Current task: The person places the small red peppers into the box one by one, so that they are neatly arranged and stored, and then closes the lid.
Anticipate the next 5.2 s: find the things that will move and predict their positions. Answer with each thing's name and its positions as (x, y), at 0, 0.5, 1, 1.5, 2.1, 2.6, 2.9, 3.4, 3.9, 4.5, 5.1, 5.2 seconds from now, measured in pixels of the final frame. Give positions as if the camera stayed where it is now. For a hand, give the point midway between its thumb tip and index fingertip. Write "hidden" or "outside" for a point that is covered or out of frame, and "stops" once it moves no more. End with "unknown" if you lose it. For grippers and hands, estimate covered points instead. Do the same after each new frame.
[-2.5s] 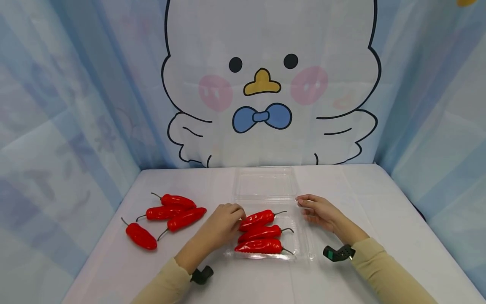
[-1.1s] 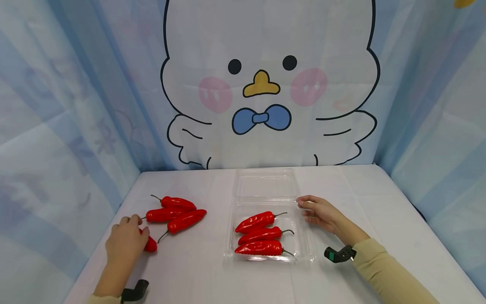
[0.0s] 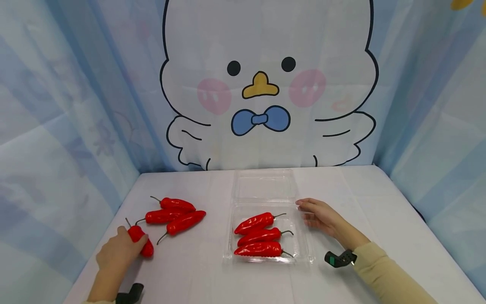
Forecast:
small red pepper: (141, 241) (142, 241) (145, 241) (141, 239) (136, 238) (136, 238) (137, 237) (141, 238) (145, 238) (155, 236) (169, 235) (171, 233)
left hand: (137, 240) (139, 243) (143, 241) (140, 243) (136, 242) (136, 241) (137, 240) (142, 241) (146, 241) (156, 236) (168, 236) (170, 235)

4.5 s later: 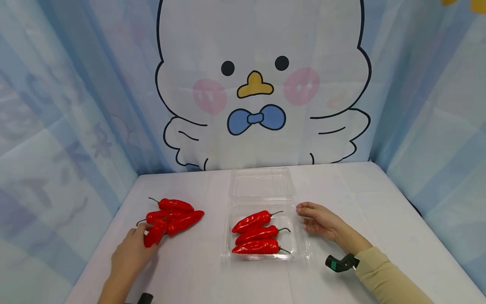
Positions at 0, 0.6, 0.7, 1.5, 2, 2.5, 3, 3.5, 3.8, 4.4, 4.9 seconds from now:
small red pepper: (153, 236) (166, 235) (168, 233) (181, 225) (192, 222) (205, 222) (218, 225) (227, 226) (233, 226) (246, 230) (254, 239)
left hand: (155, 237) (166, 236) (168, 235) (182, 228) (193, 223) (207, 222) (220, 225) (228, 226) (234, 226) (245, 228) (253, 237)

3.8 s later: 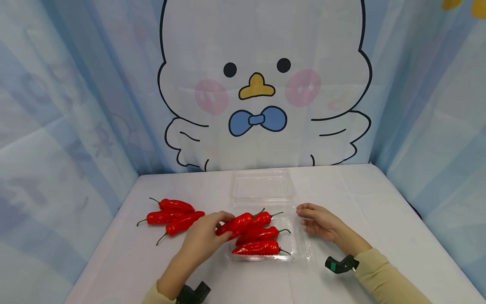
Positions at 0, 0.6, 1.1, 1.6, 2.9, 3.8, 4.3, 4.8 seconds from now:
small red pepper: (234, 226) (246, 230) (255, 240) (256, 246) stops
left hand: (235, 227) (246, 228) (254, 238) (255, 241) (232, 230) (193, 222) (174, 226) (176, 228)

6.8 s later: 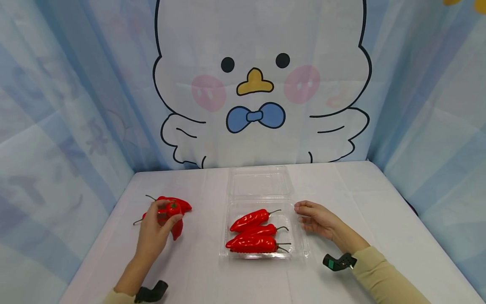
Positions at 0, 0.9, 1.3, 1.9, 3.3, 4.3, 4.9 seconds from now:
small red pepper: (175, 219) (179, 217) (184, 216) (191, 218) (227, 218) (247, 222) (253, 228)
left hand: (178, 207) (186, 212) (191, 212) (197, 215) (234, 216) (254, 221) (259, 227)

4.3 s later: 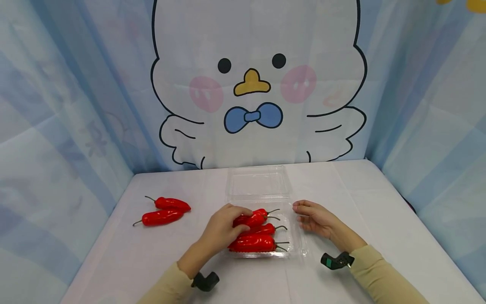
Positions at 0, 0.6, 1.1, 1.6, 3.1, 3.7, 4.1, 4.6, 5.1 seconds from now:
left hand: (252, 220) (258, 226) (257, 225) (256, 224) (219, 220) (184, 217) (171, 216) stops

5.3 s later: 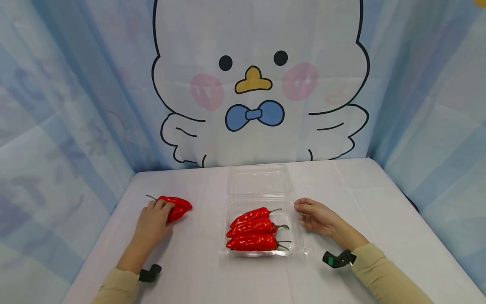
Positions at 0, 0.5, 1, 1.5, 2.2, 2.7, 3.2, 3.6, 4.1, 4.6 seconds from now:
small red pepper: (173, 214) (173, 205) (173, 203) (178, 202) (187, 199) (199, 203) (208, 202) (220, 204) (234, 209) (246, 212)
left hand: (174, 216) (176, 204) (182, 200) (181, 200) (184, 204) (195, 206) (204, 205) (216, 207) (228, 211) (238, 214)

